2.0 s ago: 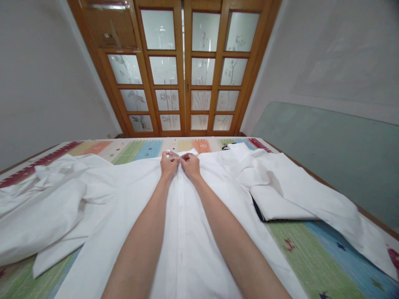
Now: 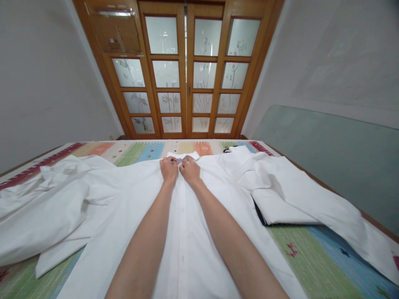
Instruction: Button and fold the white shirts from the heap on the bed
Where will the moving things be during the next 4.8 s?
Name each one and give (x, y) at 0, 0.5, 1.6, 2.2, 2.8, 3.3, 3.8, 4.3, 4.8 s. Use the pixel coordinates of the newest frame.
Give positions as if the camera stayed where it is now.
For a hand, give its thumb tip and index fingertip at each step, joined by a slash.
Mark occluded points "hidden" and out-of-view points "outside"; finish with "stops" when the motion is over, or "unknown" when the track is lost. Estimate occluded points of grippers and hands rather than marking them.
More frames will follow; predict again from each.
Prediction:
left hand: (174, 162)/(177, 161) (173, 164)/(178, 165) (182, 166)/(183, 165) (183, 162)/(182, 163) (183, 164)/(179, 163) (178, 179)/(181, 171) (174, 179)/(177, 172) (178, 182)/(181, 177) (177, 182)/(182, 179)
right hand: (182, 165)/(181, 166) (188, 162)/(185, 162) (189, 168)/(183, 164) (190, 168)/(187, 165) (188, 168)/(186, 168) (185, 172)/(187, 164) (187, 179)/(190, 170) (186, 181)/(183, 180) (183, 177)/(185, 181)

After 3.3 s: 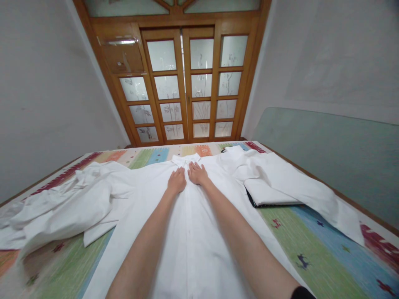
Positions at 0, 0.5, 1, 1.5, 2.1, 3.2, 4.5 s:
left hand: (183, 176)/(185, 170) (180, 177)/(182, 171) (183, 179)/(186, 174) (183, 178)/(187, 176) stops
right hand: (189, 171)/(190, 164) (190, 175)/(193, 168) (190, 177)/(187, 177) (187, 174)/(189, 177) (188, 174)/(187, 179) (189, 177)/(187, 177) (188, 175)/(186, 176)

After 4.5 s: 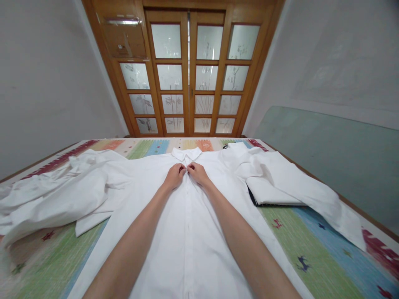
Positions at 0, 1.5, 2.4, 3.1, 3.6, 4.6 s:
right hand: (188, 169)/(185, 170) (192, 169)/(188, 168) (186, 172)/(187, 170) (188, 171)/(190, 170) (188, 171)/(184, 170) (190, 180)/(196, 171)

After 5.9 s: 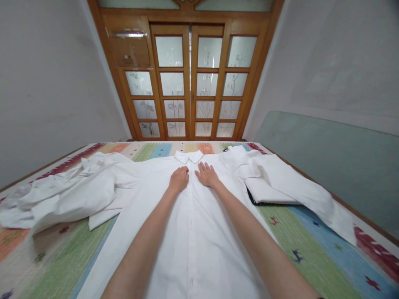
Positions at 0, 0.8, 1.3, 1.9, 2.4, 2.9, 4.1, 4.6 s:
left hand: (186, 174)/(188, 172) (187, 202)/(187, 188) (182, 270)/(190, 226) (164, 274)/(170, 240) (151, 291)/(164, 257) (144, 277)/(151, 250) (94, 296)/(86, 283) (165, 267)/(171, 239)
right hand: (196, 172)/(198, 165) (199, 236)/(195, 204) outside/(200, 280) outside outside (187, 230)/(181, 217) (186, 203)/(190, 188) (184, 205)/(189, 189)

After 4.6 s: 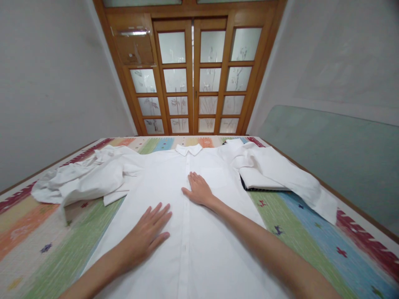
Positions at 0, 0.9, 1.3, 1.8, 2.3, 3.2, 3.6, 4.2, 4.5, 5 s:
left hand: (164, 233)/(170, 214) (170, 197)/(169, 202) (184, 178)/(185, 179) (186, 182)/(186, 182) (186, 180)/(187, 181) (186, 179)/(186, 179) (186, 179)/(186, 183) (184, 179)/(185, 182) stops
right hand: (183, 189)/(187, 176) (187, 186)/(187, 188) (192, 178)/(189, 181) (189, 179)/(192, 182) (189, 182)/(190, 182) stops

